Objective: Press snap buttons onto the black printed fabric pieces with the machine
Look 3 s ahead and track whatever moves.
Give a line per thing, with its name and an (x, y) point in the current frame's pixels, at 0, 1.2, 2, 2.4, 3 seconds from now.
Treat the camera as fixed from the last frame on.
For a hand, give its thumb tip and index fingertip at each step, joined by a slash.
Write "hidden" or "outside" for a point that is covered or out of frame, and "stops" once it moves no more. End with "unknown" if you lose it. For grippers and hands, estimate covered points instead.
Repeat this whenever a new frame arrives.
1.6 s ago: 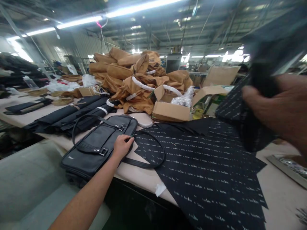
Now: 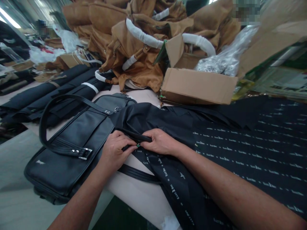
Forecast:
black printed fabric piece: (156, 144) (163, 148) (160, 145) (161, 142) (156, 144)
right hand: (143, 145)/(145, 147) (144, 145)/(146, 148) (137, 143)/(147, 146) (137, 142)/(143, 144) (134, 141)/(140, 144)

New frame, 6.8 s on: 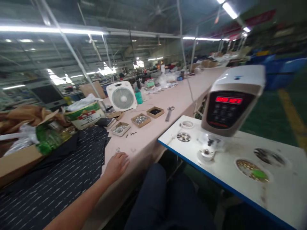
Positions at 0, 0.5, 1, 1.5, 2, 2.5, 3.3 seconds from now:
black printed fabric piece: (62, 176) (57, 178) (50, 174) (64, 174) (118, 160) (154, 161) (162, 169)
left hand: (127, 160)/(126, 156) (69, 180)/(64, 177) (67, 171)/(71, 175) (111, 168)/(117, 164) (136, 156)/(139, 132) (155, 143)/(156, 145) (163, 160)/(166, 155)

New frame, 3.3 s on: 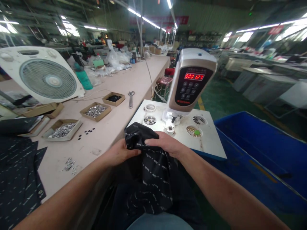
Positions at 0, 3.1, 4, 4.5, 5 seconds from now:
black printed fabric piece: (149, 166) (138, 184) (152, 223) stops
left hand: (141, 152)/(141, 144) (131, 179)/(136, 179) (131, 210)/(138, 205) (134, 207)/(140, 203) (135, 206)/(141, 196)
right hand: (146, 144)/(144, 141) (139, 173)/(138, 166) (147, 198)/(140, 184) (146, 198)/(137, 185) (148, 200)/(136, 190)

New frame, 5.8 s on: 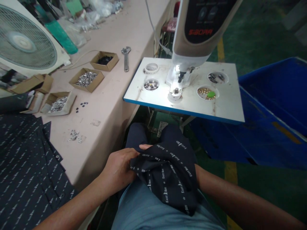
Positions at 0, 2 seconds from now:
black printed fabric piece: (166, 169) (152, 150)
left hand: (133, 165)/(138, 167) (145, 158)/(145, 155)

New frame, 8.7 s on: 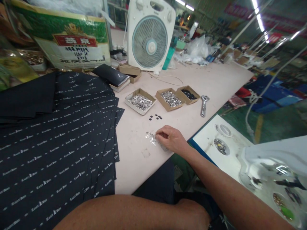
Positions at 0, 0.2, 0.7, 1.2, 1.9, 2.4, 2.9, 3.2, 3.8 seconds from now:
small silver snap washer: (155, 135) (151, 132) (150, 132) (151, 130) (149, 133) (147, 132) (148, 133) (147, 132) (149, 130)
right hand: (157, 136)/(156, 136) (152, 133)/(152, 135) (152, 133)/(151, 135) (154, 132)/(151, 133) (152, 132)/(153, 134) (150, 132)/(149, 134) (150, 131)/(152, 133) (149, 131)/(149, 130) (152, 129)/(150, 131)

